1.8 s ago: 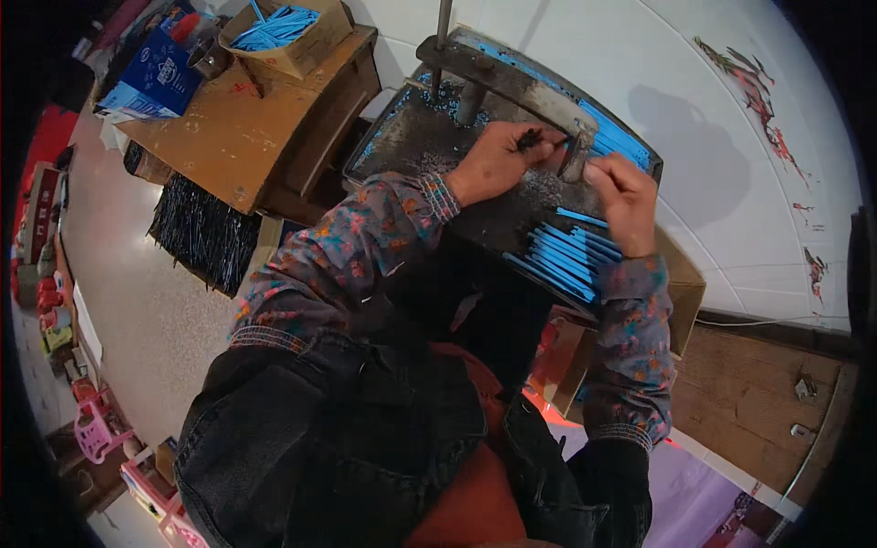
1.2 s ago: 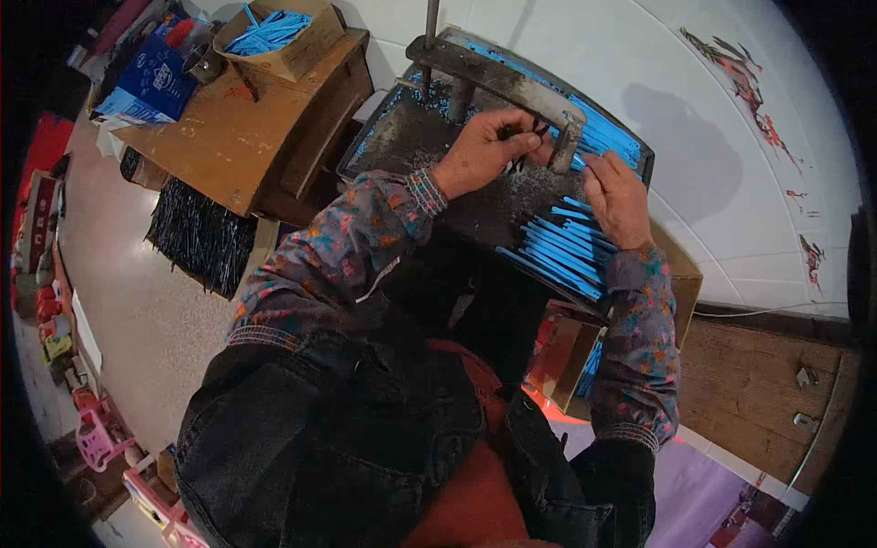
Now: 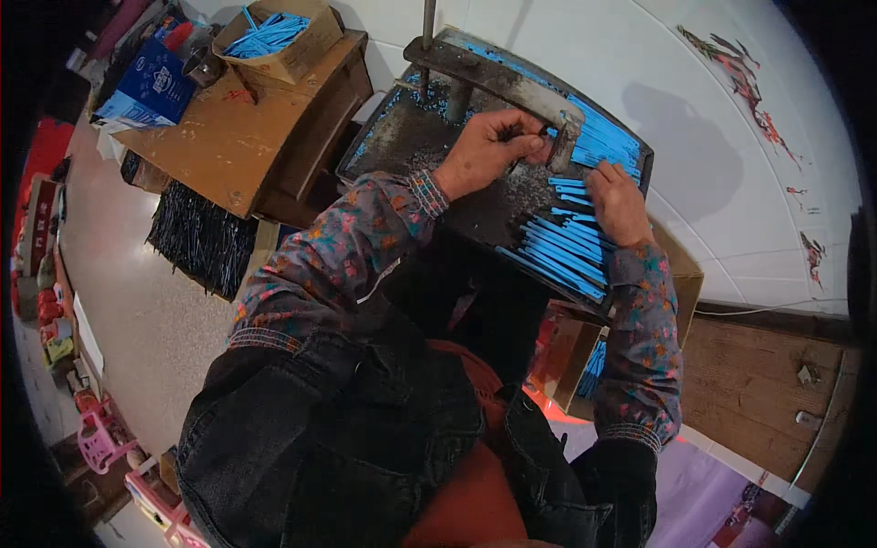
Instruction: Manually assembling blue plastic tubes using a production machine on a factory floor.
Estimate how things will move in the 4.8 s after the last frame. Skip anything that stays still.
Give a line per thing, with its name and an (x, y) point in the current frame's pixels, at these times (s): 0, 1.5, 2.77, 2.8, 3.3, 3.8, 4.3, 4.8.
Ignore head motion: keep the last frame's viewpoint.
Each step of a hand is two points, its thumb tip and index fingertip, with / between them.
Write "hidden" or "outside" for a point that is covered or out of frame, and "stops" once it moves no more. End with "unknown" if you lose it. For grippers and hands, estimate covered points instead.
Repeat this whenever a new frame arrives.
small bunch of black rods: (513, 132) (523, 125) (531, 132) (533, 132) (517, 130) (531, 131) hidden hidden
right hand: (592, 186)/(591, 180) (572, 162)/(575, 157) (593, 172)/(593, 163) (593, 171)/(594, 161) (572, 163)/(571, 164) (593, 164)/(589, 157) (573, 162)/(571, 163) (574, 164)/(570, 166)

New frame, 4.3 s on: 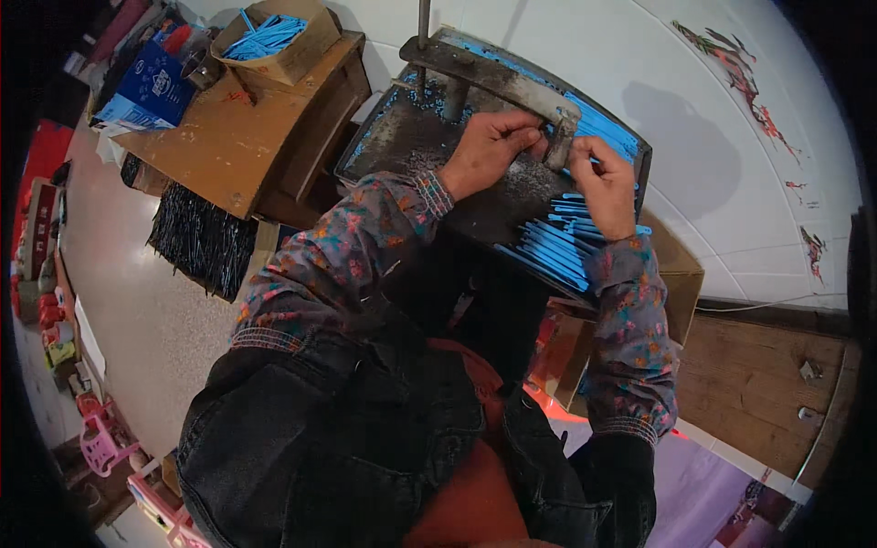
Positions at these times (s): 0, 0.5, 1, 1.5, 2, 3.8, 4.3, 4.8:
bunch of blue tubes with black tips: (558, 247) (558, 247) (576, 242) (573, 245) (623, 247) (623, 264) hidden hidden
left hand: (536, 134)/(543, 141) (533, 145)/(543, 146) (545, 241)/(567, 189) (482, 191)/(503, 157) (529, 226)/(562, 177) (547, 294)/(578, 257) (271, 240)/(244, 227) (250, 253)/(229, 243)
right hand: (573, 160)/(571, 161) (573, 162)/(569, 164) (552, 247)/(568, 195) (571, 260)/(568, 194) (578, 235)/(603, 183) (633, 243)/(635, 235) (639, 235)/(647, 222) (631, 237)/(640, 225)

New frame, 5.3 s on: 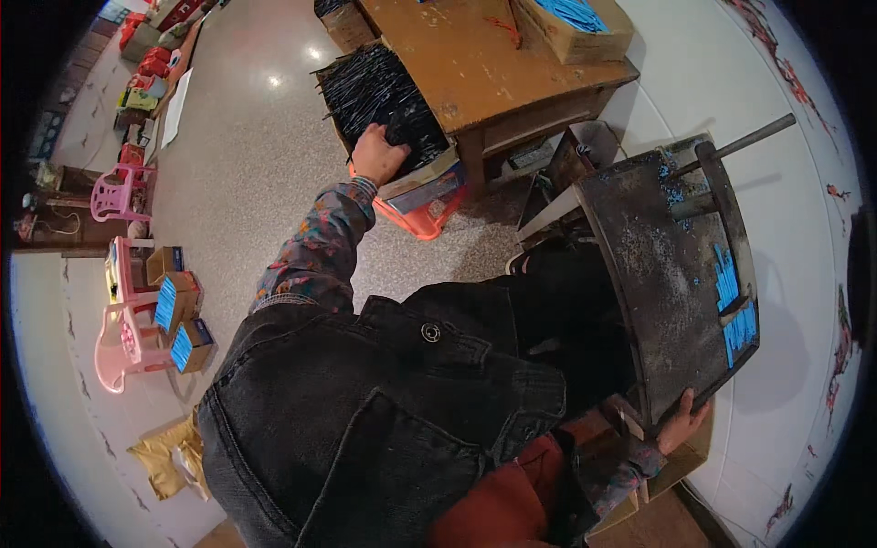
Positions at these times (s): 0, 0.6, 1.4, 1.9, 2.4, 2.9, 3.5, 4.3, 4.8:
large bundle of black rods: (395, 133) (346, 111) (677, 238) (651, 249) (634, 204) (637, 208) (624, 194) stops
blue plastic tube: hidden hidden hidden hidden hidden hidden (706, 333) (716, 336) (732, 329)
left hand: (405, 150)/(395, 141) (359, 92)/(366, 94) (661, 252)/(675, 229) (634, 227)/(662, 219) (665, 192)/(674, 182) (629, 203)/(642, 182) (712, 286)/(714, 290) stops
right hand: (693, 394)/(705, 392) (693, 391)/(704, 388) (687, 391)/(698, 385) (656, 298)/(688, 278) (630, 243)/(652, 217) (637, 264)/(663, 230) (702, 332)/(708, 322) (725, 319)/(721, 312) (723, 320)/(722, 312)

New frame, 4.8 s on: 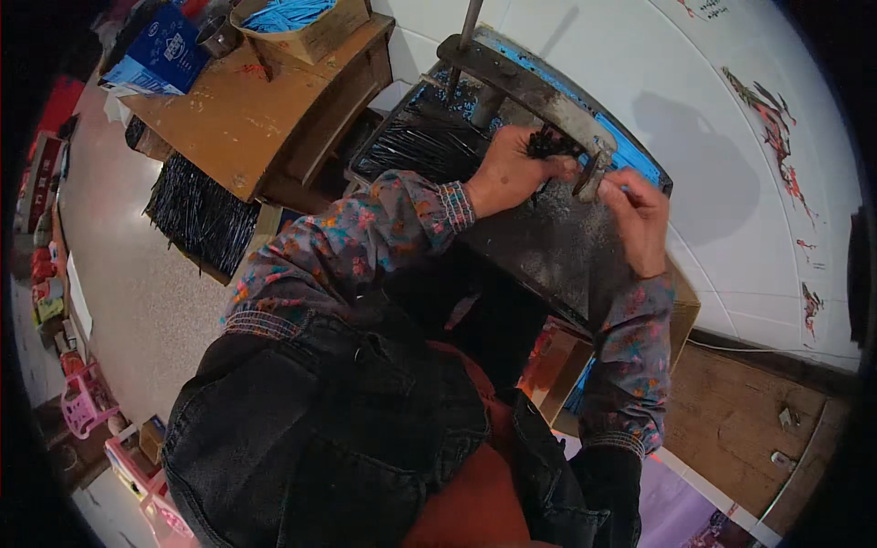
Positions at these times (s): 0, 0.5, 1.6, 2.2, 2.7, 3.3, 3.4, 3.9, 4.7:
handful of black rods: (550, 142) (543, 149) (549, 149) (541, 148) (546, 140) (547, 141) (549, 145) (467, 99) (319, 64)
blue plastic tube: (617, 189) (559, 282) stops
blue plastic tube: hidden (605, 182) (618, 189) (565, 264) stops
blue plastic tube: hidden hidden hidden (608, 176) (611, 179) (608, 187) (610, 186) (576, 237) (574, 234)
left hand: (568, 168)/(573, 159) (564, 165)/(571, 164) (566, 160)/(570, 162) (563, 165)/(570, 159) (565, 164)/(572, 157) (569, 164)/(572, 162) (564, 167)/(570, 162) (497, 100)/(511, 101) (324, 50)/(332, 43)
right hand: (601, 186)/(596, 180) (593, 191)/(592, 176) (613, 197)/(613, 196) (595, 193)/(598, 189) (602, 190)/(602, 187) (595, 191)/(594, 194) (598, 192)/(598, 196) (586, 249)/(590, 246) (578, 246)/(578, 240)

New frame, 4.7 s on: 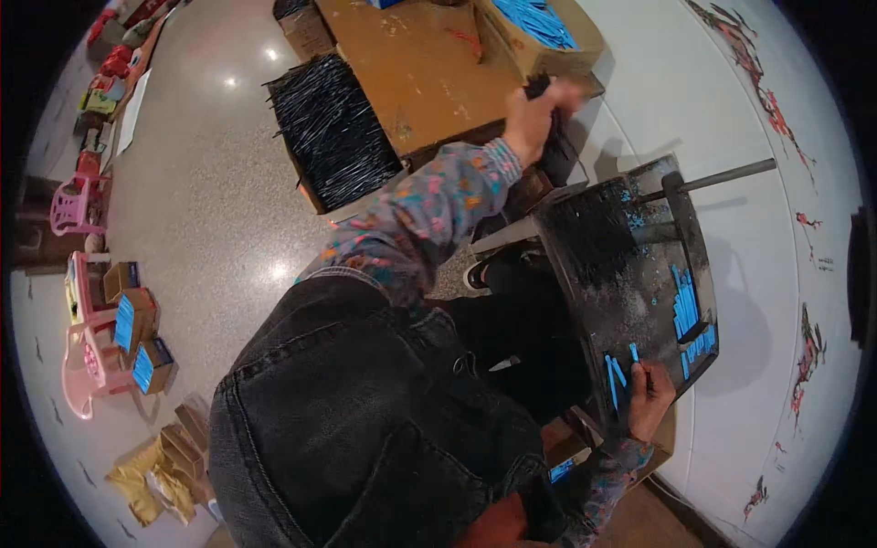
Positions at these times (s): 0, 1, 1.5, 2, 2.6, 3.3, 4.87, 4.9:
handful of black rods: (540, 90) (666, 282) (671, 287) (660, 280) (670, 288) stops
blue plastic tube: (636, 358) (659, 346) (681, 330) (639, 374) stops
blue plastic tube: hidden hidden hidden (661, 338) (684, 334) (644, 367) stops
left hand: (555, 84)/(562, 81) (671, 306)/(675, 306) (670, 310)/(673, 309) (667, 305)/(672, 303) (672, 307)/(673, 310) stops
right hand: (637, 369)/(638, 365) (664, 357)/(666, 354) (679, 334)/(678, 329) (667, 340)/(672, 331) (676, 334)/(672, 333) (675, 336)/(677, 333) (655, 348)/(657, 342) (656, 347)/(658, 342)

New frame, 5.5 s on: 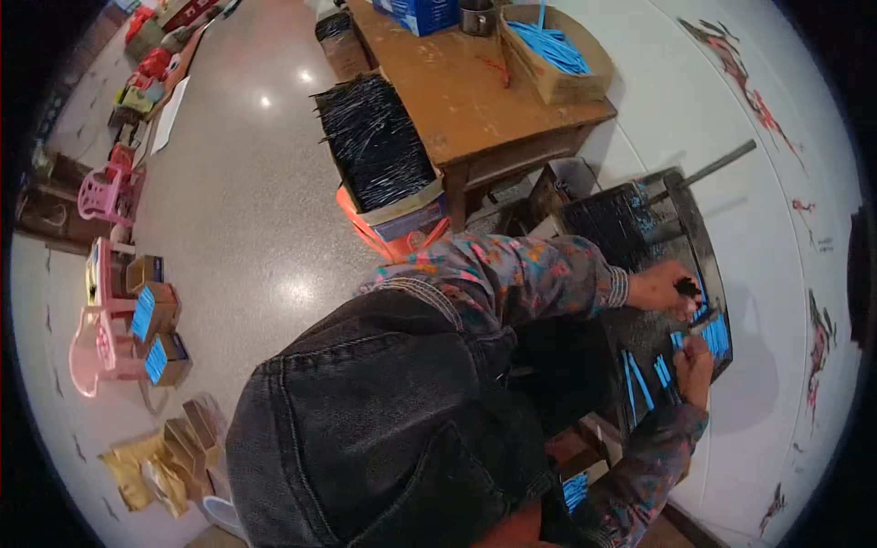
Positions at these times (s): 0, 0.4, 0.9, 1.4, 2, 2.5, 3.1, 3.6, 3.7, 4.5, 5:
blue plastic tube: hidden hidden hidden hidden hidden hidden hidden (690, 324) (681, 334) (696, 328) (659, 374)
right hand: (681, 354)/(683, 349) (694, 334)/(691, 332) (687, 348)/(685, 354) (688, 340)/(698, 321) (693, 327)/(690, 324) (688, 327)/(685, 333) (662, 372)/(662, 368) (681, 327)/(681, 330) (685, 334)/(686, 336) (691, 334)/(692, 332) (690, 340)/(696, 337)

